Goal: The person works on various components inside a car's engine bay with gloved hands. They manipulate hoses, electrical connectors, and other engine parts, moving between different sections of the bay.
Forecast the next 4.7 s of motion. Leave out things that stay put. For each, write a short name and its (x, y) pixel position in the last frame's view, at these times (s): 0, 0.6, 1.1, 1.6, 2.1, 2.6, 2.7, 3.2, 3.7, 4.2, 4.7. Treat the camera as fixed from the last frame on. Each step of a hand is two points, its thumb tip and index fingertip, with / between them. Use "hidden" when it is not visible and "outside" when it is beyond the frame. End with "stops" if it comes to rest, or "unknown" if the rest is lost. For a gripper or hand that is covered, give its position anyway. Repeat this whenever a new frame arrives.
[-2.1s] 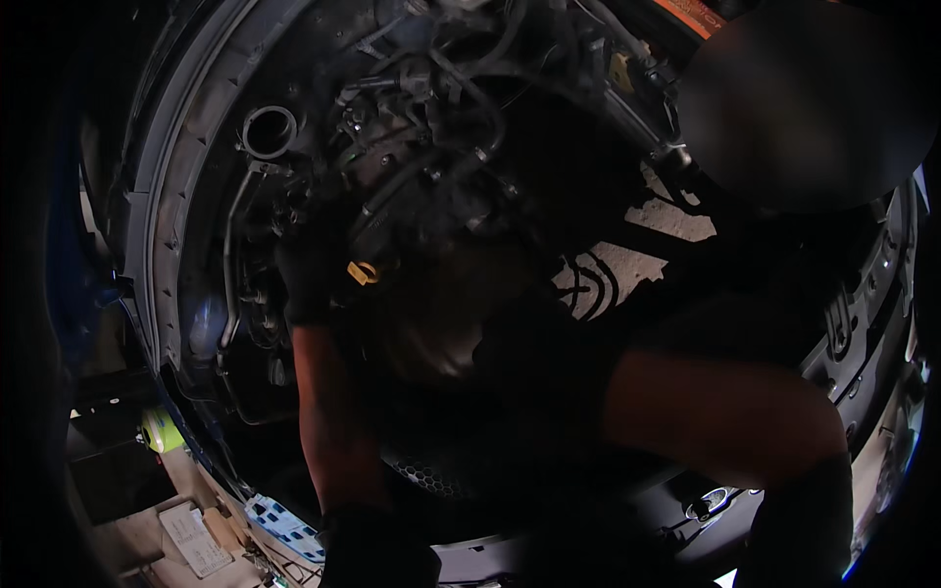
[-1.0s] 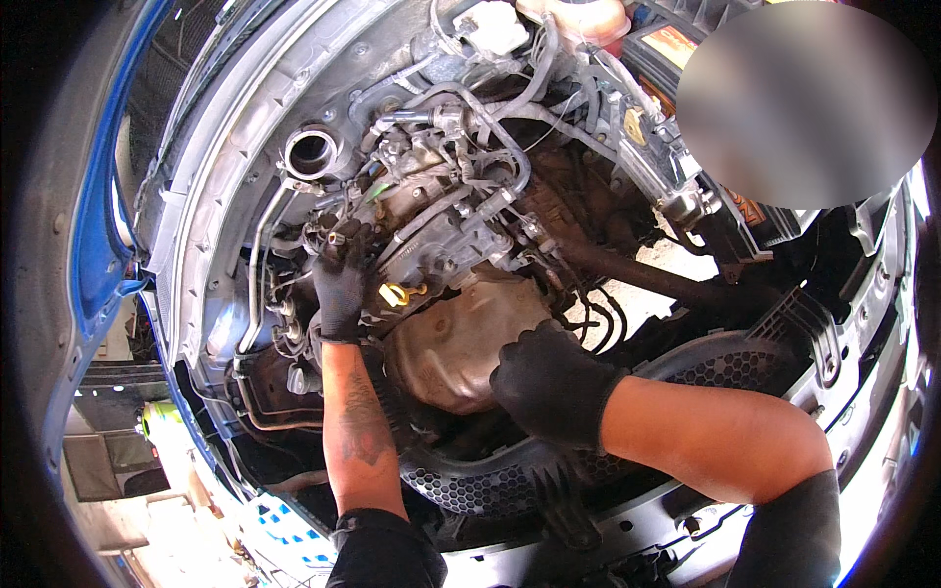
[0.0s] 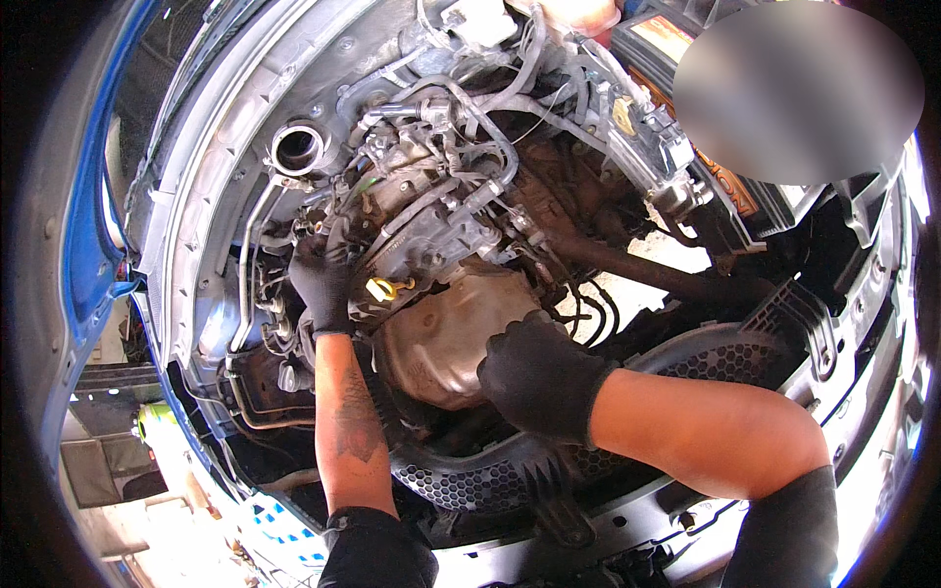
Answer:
left hand: (339, 233)/(335, 237) (346, 233)/(349, 228) (333, 235)/(327, 228) (345, 233)/(336, 213) (345, 238)/(348, 233) (342, 231)/(338, 223) (343, 223)/(341, 215) (357, 228)/(353, 228) (342, 233)/(342, 234) (338, 237)/(336, 229) (346, 225)/(341, 221)

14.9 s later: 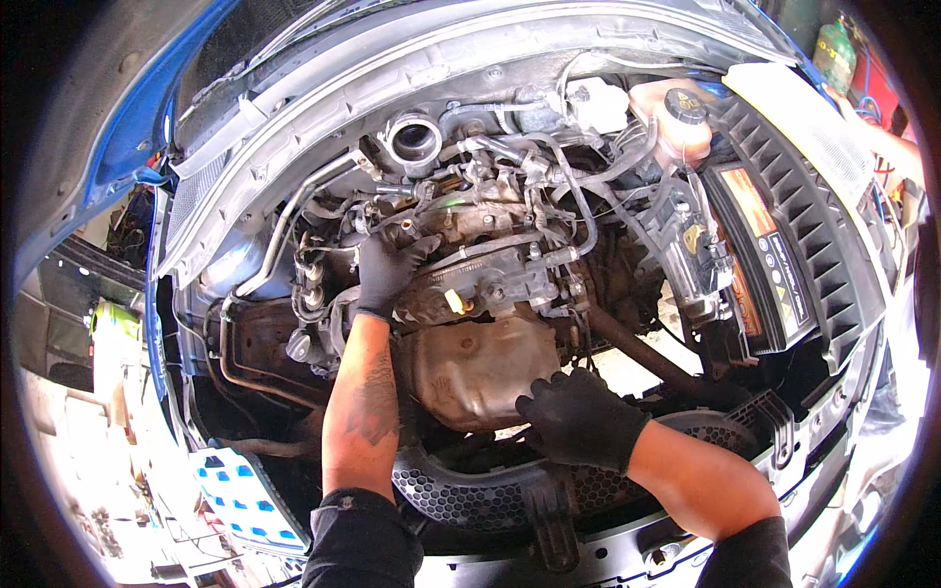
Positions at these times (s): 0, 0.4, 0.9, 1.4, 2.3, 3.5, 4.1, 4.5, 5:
metal socket extension: (407, 226) (408, 226) (408, 231) (297, 230) (337, 232) (357, 241) (350, 242) (345, 253) (351, 251)
left hand: (426, 238)/(418, 241) (428, 236)/(420, 227) (431, 240)/(423, 237) (317, 222)/(327, 219) (364, 242)/(366, 241) (385, 250)/(379, 250) (373, 256)/(364, 254) (371, 255)/(367, 259) (375, 256)/(375, 244)

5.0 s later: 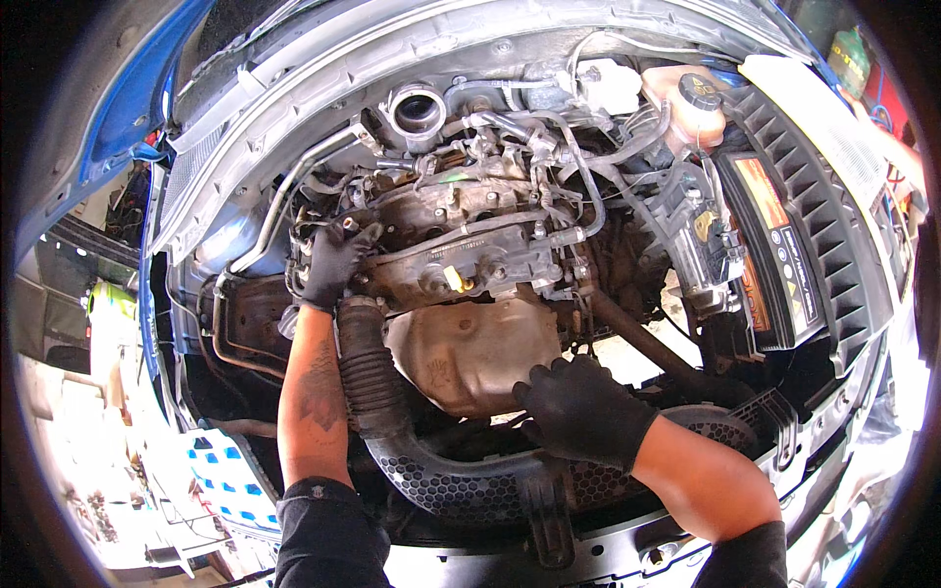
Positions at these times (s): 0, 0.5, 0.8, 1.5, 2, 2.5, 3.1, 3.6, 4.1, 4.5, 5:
metal socket extension: (348, 225) (353, 223) (358, 223) (368, 226) (365, 230) (363, 223) (366, 222) (356, 225) hidden hidden hidden
left hand: (373, 231)/(374, 219) (377, 230)/(375, 230) (374, 233)/(373, 227) (383, 235)/(372, 238) (383, 234)/(371, 234) (381, 237)/(371, 236) (379, 243)/(371, 242) (377, 235)/(376, 230) (333, 441)/(310, 412) (409, 446)/(399, 428) (348, 322)/(334, 310)
right hand: (536, 418)/(541, 409) (535, 417)/(540, 408) (538, 424)/(541, 401) (540, 431)/(522, 402) (538, 429)/(524, 403) (537, 430)/(529, 401) (538, 429)/(536, 402) (554, 413)/(555, 387) (472, 394)/(464, 339) (478, 398)/(459, 348) (388, 299)/(391, 273)

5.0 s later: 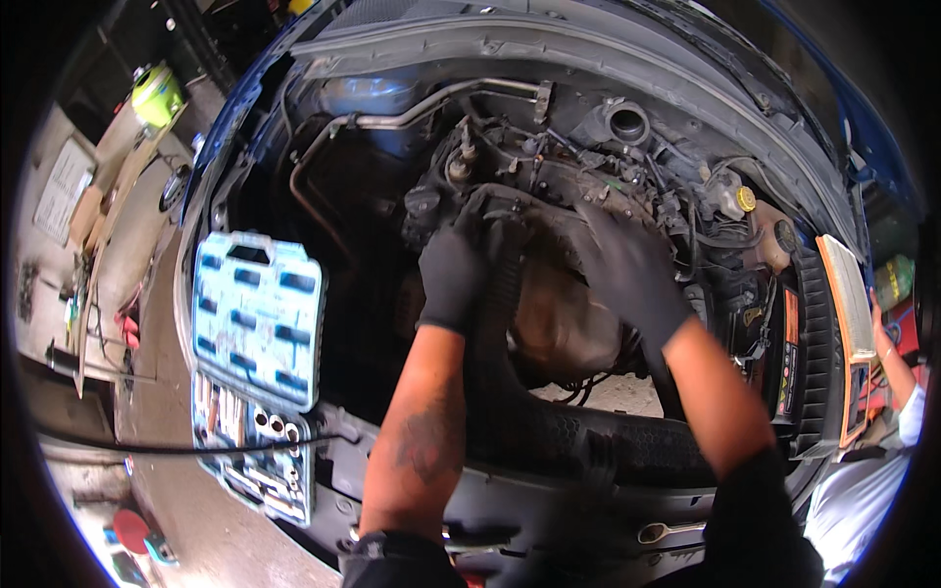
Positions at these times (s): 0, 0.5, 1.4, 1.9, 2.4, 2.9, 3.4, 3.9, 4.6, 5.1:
left hand: (498, 230)/(480, 213) (503, 240)/(488, 236) (494, 249)/(485, 239) (497, 246)/(488, 237) (516, 249)/(485, 242) (519, 242)/(489, 239) (518, 249)/(487, 235) stops
right hand: (582, 234)/(589, 218) (532, 171)/(535, 166) (531, 175)/(531, 176) (528, 178)/(525, 174) (538, 177)/(540, 175) (540, 173)/(539, 168) (543, 177)/(546, 175) (546, 175)/(548, 177) (543, 176)/(544, 175) (539, 166)/(544, 168)

